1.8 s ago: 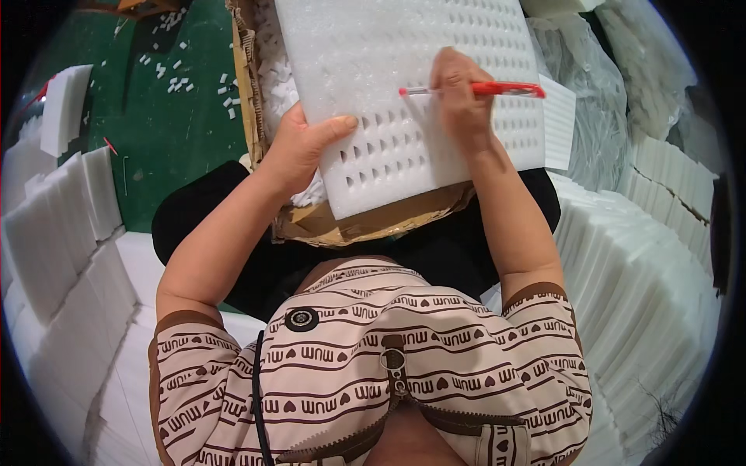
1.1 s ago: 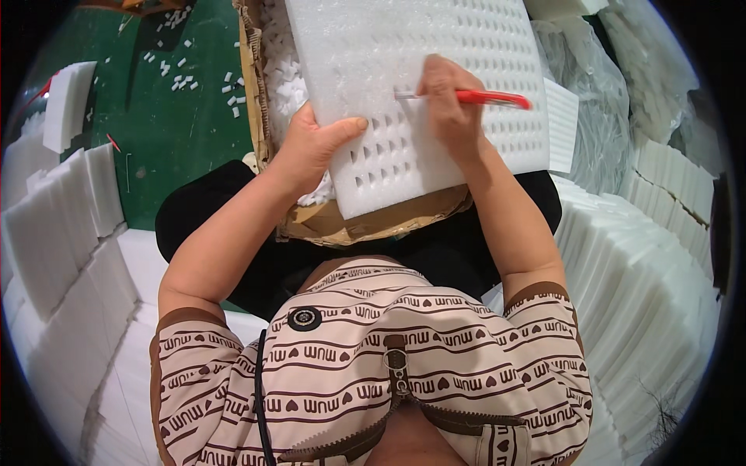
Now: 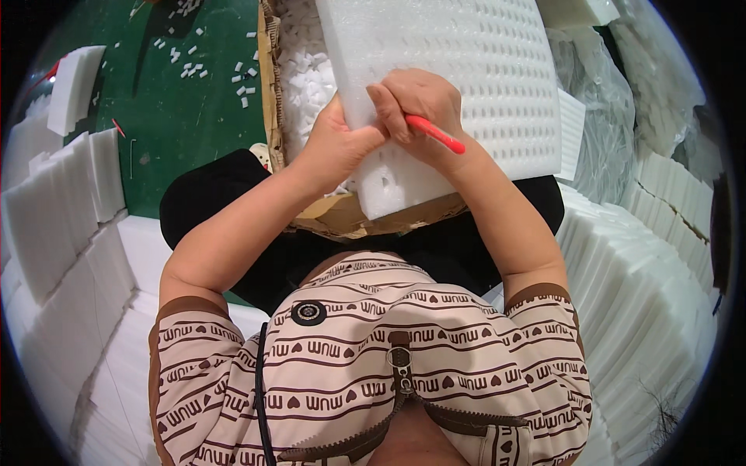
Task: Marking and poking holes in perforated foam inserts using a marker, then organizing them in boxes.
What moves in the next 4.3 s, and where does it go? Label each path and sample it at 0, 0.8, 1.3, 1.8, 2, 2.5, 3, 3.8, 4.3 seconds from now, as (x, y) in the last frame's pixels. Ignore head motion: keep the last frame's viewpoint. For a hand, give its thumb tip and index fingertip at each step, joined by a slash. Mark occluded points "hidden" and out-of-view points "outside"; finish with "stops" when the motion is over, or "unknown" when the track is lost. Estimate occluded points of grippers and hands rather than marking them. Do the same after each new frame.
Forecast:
white perforated foam sheet: (441, 91) (417, 21) outside (347, 34) (357, 30) (351, 42) (406, 27) (399, 80) (384, 91)
red pen: (422, 126) (539, 114) (489, 128) (469, 151) (480, 168) (486, 160) (491, 156) (569, 108) (546, 83)
left hand: (390, 129)/(381, 103) (359, 85)/(366, 71) (345, 87)/(364, 58) (403, 118)/(406, 76) (387, 119)/(379, 90) (363, 85)/(358, 62) (323, 49)/(368, 46) (270, 94)/(286, 81) (291, 125)/(294, 99)
right hand: (377, 87)/(396, 107) (570, 89)/(526, 112) (488, 105)/(469, 89) (449, 128)/(446, 104) (461, 143)/(461, 116) (466, 139)/(463, 115) (478, 134)/(477, 110) (546, 97)/(530, 79) (522, 79)/(514, 75)

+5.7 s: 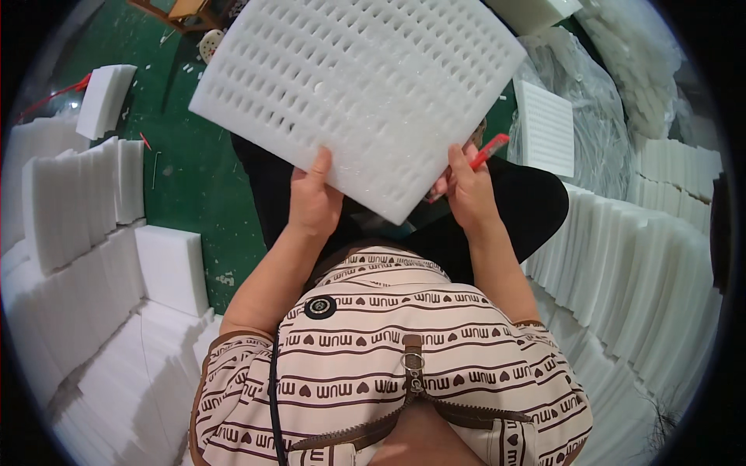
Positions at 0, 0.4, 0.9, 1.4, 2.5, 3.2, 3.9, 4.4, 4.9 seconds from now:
white perforated foam sheet: (361, 79) (369, 83) (377, 105) (386, 109) (392, 125) stops
red pen: (474, 163) (503, 117) (502, 143) (462, 200) (445, 99) (473, 83) (453, 90) (477, 88) (474, 95)
left hand: (322, 154)/(328, 137) (369, 197)/(374, 181) (377, 238)/(382, 226) (331, 156)/(326, 149) (297, 131)/(322, 96) (304, 135)/(325, 107) (308, 136)/(328, 107) (301, 137)/(323, 107) (302, 133)/(325, 101)
right hand: (456, 150)/(440, 139) (485, 110)/(475, 100) (480, 136)/(473, 127) (433, 191)/(423, 188) (432, 72)/(424, 93) (442, 60)/(436, 86) (402, 87)/(413, 107) (424, 82)/(428, 107) (429, 77)/(430, 103)

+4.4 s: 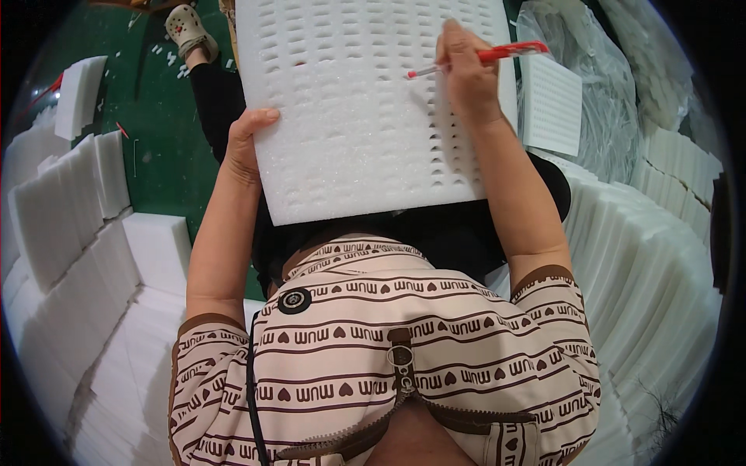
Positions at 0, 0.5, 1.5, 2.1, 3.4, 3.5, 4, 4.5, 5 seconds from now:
white perforated foam sheet: (375, 96) (376, 94) (375, 89) hidden (375, 80) stops
red pen: (480, 58) (477, 67) (431, 76) (487, 84) (470, 103) (435, 121) (413, 122) (468, 116) (474, 132)
right hand: (415, 50)/(421, 78) (421, 44)/(423, 73) (392, 76)/(411, 97) (445, 57)/(445, 93) (405, 97)/(419, 120) (389, 106)/(405, 128) (402, 100)/(415, 119) (408, 114)/(418, 135) (426, 111)/(433, 137)

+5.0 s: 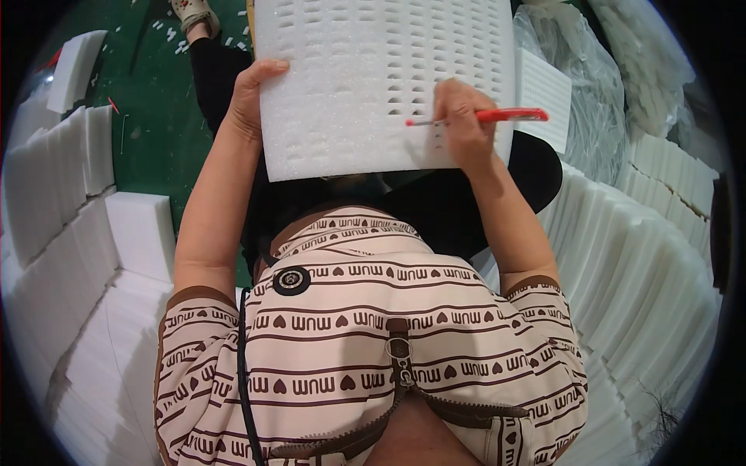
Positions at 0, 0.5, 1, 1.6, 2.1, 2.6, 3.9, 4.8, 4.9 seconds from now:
white perforated foam sheet: (384, 61) (385, 61) (384, 61) (383, 60) (387, 53) outside (373, 19) outside outside
red pen: (480, 116) (437, 128) (418, 137) (459, 150) (413, 144) (475, 125) (494, 105) (489, 54) (466, 59)
right hand: (436, 94)/(440, 119) (429, 106)/(431, 123) (397, 112)/(404, 134) (419, 127)/(425, 147) (407, 116)/(416, 134) (476, 100)/(449, 99) (479, 81)/(455, 69) (469, 37)/(447, 30) (449, 48)/(426, 47)

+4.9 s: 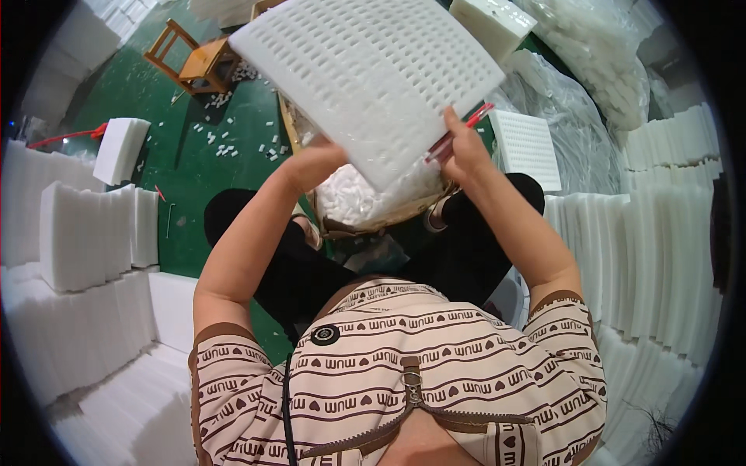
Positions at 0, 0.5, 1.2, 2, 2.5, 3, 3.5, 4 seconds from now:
white perforated foam sheet: (371, 77) (402, 140) (408, 145) (409, 146) (411, 142) (411, 145) (408, 144) (413, 148)
red pen: (459, 132) (470, 109) (415, 137) (444, 102) (437, 115) (429, 111) (460, 105) (424, 135)
left hand: (353, 142)/(355, 120) (349, 145)/(356, 143) (353, 142)/(361, 135) (360, 145)/(367, 139) (365, 142)/(371, 135) (344, 117)/(375, 132) (340, 119)/(369, 135) (353, 131)/(363, 137)
right hand: (443, 127)/(427, 131) (453, 91)/(432, 130) (388, 126)/(411, 134) (442, 77)/(422, 116) (410, 105)/(415, 124) (399, 113)/(398, 125) (450, 83)/(445, 109) (413, 109)/(423, 137)

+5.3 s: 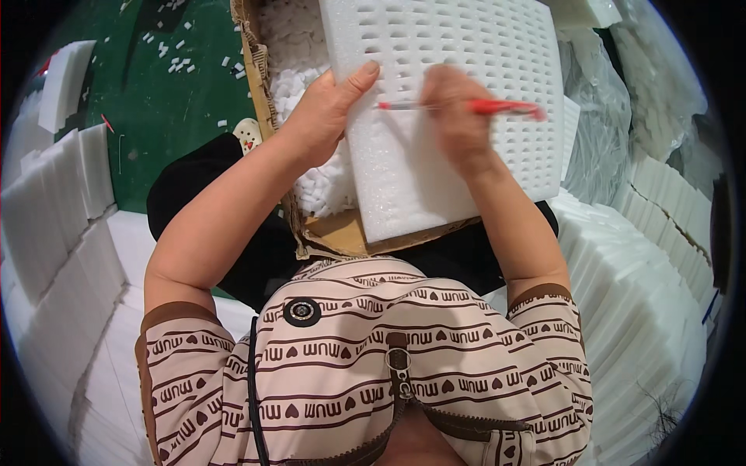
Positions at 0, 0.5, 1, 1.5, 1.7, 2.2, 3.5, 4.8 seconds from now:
red pen: (466, 106) (520, 112) (483, 121) (445, 120) (467, 124) (529, 105) (434, 133) (500, 120)
left hand: (376, 71)/(383, 79) (366, 61)/(368, 68) (374, 70)/(374, 70) (377, 65)/(382, 72) (381, 65)/(383, 73) (358, 53)/(371, 60) (374, 70)/(381, 73) (359, 58)/(364, 65)
right hand: (433, 78)/(437, 108) (497, 79)/(488, 109) (444, 89)/(453, 115) (422, 103)/(431, 121) (419, 106)/(420, 128) (529, 74)/(509, 102) (425, 95)/(425, 115) (454, 91)/(457, 118)

